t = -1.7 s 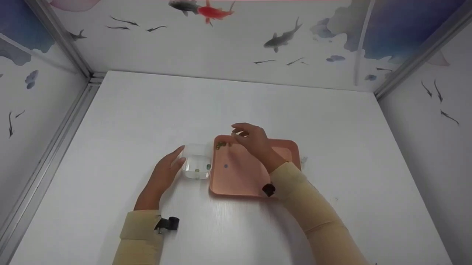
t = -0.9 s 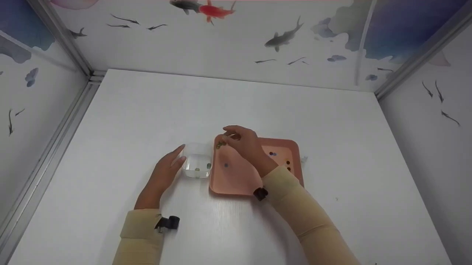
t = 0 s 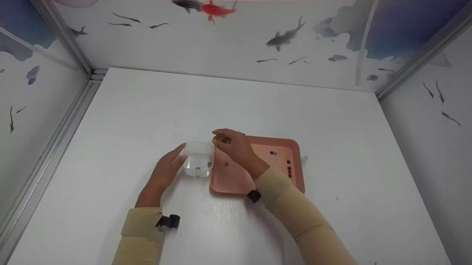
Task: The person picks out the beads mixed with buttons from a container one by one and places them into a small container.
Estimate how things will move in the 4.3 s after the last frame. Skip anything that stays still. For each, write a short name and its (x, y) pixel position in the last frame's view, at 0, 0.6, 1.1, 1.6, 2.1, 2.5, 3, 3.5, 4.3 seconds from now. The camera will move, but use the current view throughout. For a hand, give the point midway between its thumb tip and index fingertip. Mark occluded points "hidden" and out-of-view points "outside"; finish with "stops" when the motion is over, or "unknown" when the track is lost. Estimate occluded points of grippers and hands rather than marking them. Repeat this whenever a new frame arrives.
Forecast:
small green translucent bead: (214, 140) (207, 143) (203, 145) (201, 148) (199, 150) (198, 153) (198, 155) (194, 159) (189, 165)
right hand: (217, 138) (210, 141) (206, 144) (204, 148) (202, 150) (201, 152) (200, 155) (200, 154) (202, 150)

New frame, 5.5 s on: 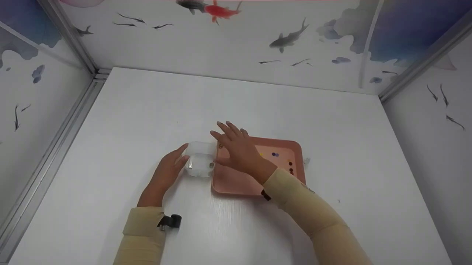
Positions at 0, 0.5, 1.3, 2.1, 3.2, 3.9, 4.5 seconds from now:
right hand: (217, 147) (223, 144) (229, 141) (233, 138) (238, 136) stops

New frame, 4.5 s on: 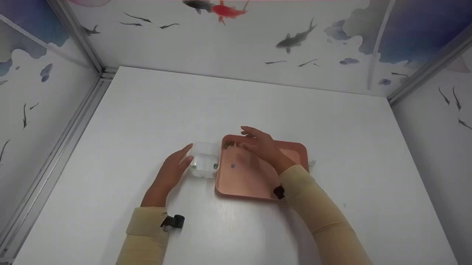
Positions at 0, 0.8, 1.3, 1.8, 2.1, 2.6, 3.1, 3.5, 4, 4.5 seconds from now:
right hand: (244, 137) (242, 139) (242, 142) (240, 144) (240, 145) (238, 145) (234, 145) stops

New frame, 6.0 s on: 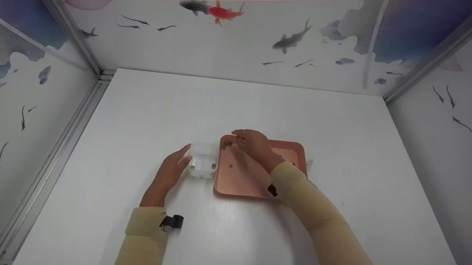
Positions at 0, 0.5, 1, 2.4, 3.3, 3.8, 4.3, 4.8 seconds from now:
small green translucent bead: (237, 138) (236, 137) (233, 137) (218, 142) (212, 148) (208, 152) (205, 154) (204, 156)
right hand: (236, 138) (236, 135) (233, 135) (220, 141) (213, 147) (209, 150) (206, 153) (205, 155)

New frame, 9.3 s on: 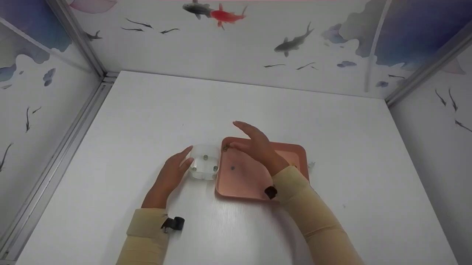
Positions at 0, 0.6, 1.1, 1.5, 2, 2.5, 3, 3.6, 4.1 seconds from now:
right hand: (236, 135) (237, 135) (236, 138) (236, 140) (236, 141) (234, 145) (230, 148) stops

